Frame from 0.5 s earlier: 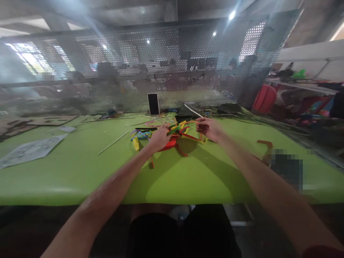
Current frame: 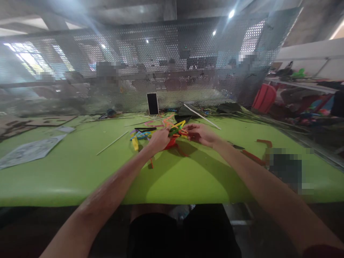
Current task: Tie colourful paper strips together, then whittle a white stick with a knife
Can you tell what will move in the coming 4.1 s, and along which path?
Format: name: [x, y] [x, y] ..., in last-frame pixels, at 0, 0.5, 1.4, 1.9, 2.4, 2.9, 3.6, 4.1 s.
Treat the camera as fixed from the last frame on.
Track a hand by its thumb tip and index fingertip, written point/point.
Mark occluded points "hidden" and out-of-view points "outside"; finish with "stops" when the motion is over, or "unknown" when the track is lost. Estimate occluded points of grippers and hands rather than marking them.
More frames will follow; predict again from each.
orange paper strip: hidden hidden hidden hidden [177, 125] [181, 133] [183, 132] [184, 135]
left hand: [170, 135]/[171, 132] [171, 136]/[170, 134] [170, 135]/[171, 134] [171, 136]/[172, 134] [176, 134]/[177, 126] [171, 135]/[175, 127] [170, 134]/[176, 121] [171, 135]/[183, 125]
right hand: [187, 133]/[185, 128] [185, 138]/[182, 131] [184, 132]/[181, 130] [182, 137]/[178, 131] [182, 136]/[183, 132] [183, 128]/[180, 136] [184, 134]/[183, 135] [185, 137]/[183, 132]

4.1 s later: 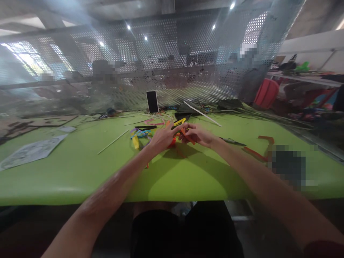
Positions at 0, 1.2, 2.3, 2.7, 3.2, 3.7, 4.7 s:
orange paper strip: [184, 133] hidden [182, 129] [187, 127] [186, 126] [186, 128] [188, 123]
left hand: [171, 133]/[183, 123] [174, 136]/[173, 132] [171, 133]/[172, 133] [176, 132]/[175, 134] [177, 134]/[177, 135] [177, 134]/[178, 135] [177, 131]/[176, 132]
right hand: [185, 135]/[184, 130] [186, 127]/[185, 124] [185, 131]/[184, 127] [191, 124]/[189, 121] [191, 122]/[190, 122] [191, 123]/[189, 121] [194, 119]/[194, 116]

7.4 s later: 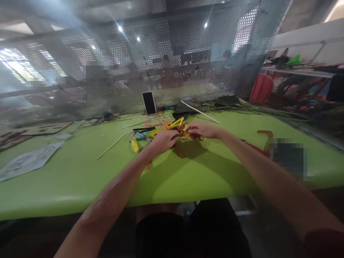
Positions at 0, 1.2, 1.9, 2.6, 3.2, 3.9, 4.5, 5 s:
orange paper strip: hidden [187, 129] [187, 127] [192, 124] [191, 127] [190, 125] [195, 123] [194, 127]
left hand: [180, 137]/[180, 138] [180, 138]/[179, 138] [180, 137]/[179, 139] [180, 134]/[181, 136] [180, 136]/[181, 135] [181, 133]/[179, 130] [179, 134]/[180, 131] [179, 137]/[183, 136]
right hand: [188, 133]/[186, 135] [191, 124]/[191, 124] [190, 123]/[190, 120] [198, 119]/[198, 114] [196, 123]/[194, 120] [196, 121]/[195, 119] [199, 119]/[199, 117] [197, 121]/[197, 119]

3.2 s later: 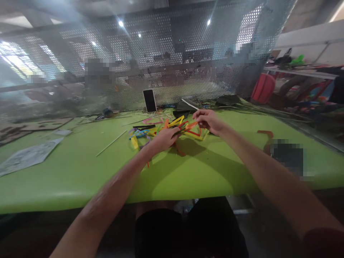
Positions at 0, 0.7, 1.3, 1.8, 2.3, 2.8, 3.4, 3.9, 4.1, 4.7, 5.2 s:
orange paper strip: [191, 125] [191, 123] [196, 121] [195, 126] [194, 126] [191, 132] [186, 135] [185, 131] [184, 130] [185, 125] [191, 120]
left hand: [180, 134]/[181, 133] [181, 131]/[179, 128] [179, 132]/[180, 129] [180, 135]/[184, 134] [179, 135]/[184, 134] [175, 137]/[185, 137] [178, 141]/[182, 144] [183, 143]/[179, 142] [180, 138]/[178, 136] [178, 131]/[177, 131] [176, 129]/[174, 132]
right hand: [196, 121]/[195, 119] [197, 120]/[196, 118] [199, 118]/[200, 115] [198, 119]/[198, 117] [197, 120]/[197, 119] [192, 127]/[191, 125] [188, 131]/[187, 130] [185, 131]/[184, 130] [187, 128]/[186, 126] [191, 122]/[191, 120] [197, 117]/[197, 115]

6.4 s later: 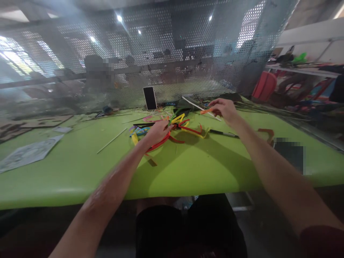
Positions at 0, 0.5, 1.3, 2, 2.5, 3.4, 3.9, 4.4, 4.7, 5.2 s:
bunch of colourful paper strips: [179, 125] [176, 123] [175, 126] [171, 125] stops
red utility knife: hidden hidden hidden [170, 126] [169, 126] [171, 128] [170, 127] [167, 122] [163, 116] [156, 111]
left hand: [172, 125]/[169, 130] [172, 126]/[169, 128] [175, 128]/[177, 123] [164, 128]/[163, 129] [172, 128]/[170, 130] [176, 132]/[173, 133] [174, 129]/[171, 130] [171, 122]/[169, 124] [167, 116]/[166, 117] [162, 109]/[161, 110]
right hand: [210, 108]/[211, 106] [193, 128]/[187, 123] [190, 127]/[185, 124] [187, 127]/[184, 123] [178, 134]/[178, 132] [181, 140]/[179, 142] [175, 152]/[177, 154] [181, 138]/[180, 138] [180, 141]/[177, 140] [180, 134]/[178, 133]

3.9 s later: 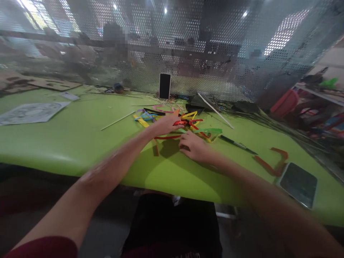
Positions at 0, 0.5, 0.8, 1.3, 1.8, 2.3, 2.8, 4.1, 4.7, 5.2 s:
red utility knife: [180, 123] [180, 117] [177, 110] [173, 103] [198, 123] [215, 124] [210, 119] [199, 127] [200, 129] [202, 128]
left hand: [184, 126]/[180, 126] [184, 118]/[181, 120] [182, 112]/[180, 112] [179, 103]/[177, 104] [194, 124]/[192, 122] [187, 140]/[183, 139] [184, 122]/[179, 122] [197, 127]/[194, 128] [198, 131]/[196, 132] [198, 134]/[196, 135]
right hand: [180, 150]/[181, 152] [190, 138]/[189, 137] [188, 141]/[185, 139] [189, 133]/[188, 131] [198, 120]/[195, 116] [211, 111]/[209, 116] [197, 122]/[206, 129] [200, 127]/[200, 128] [202, 125]/[201, 127] [204, 124]/[205, 128]

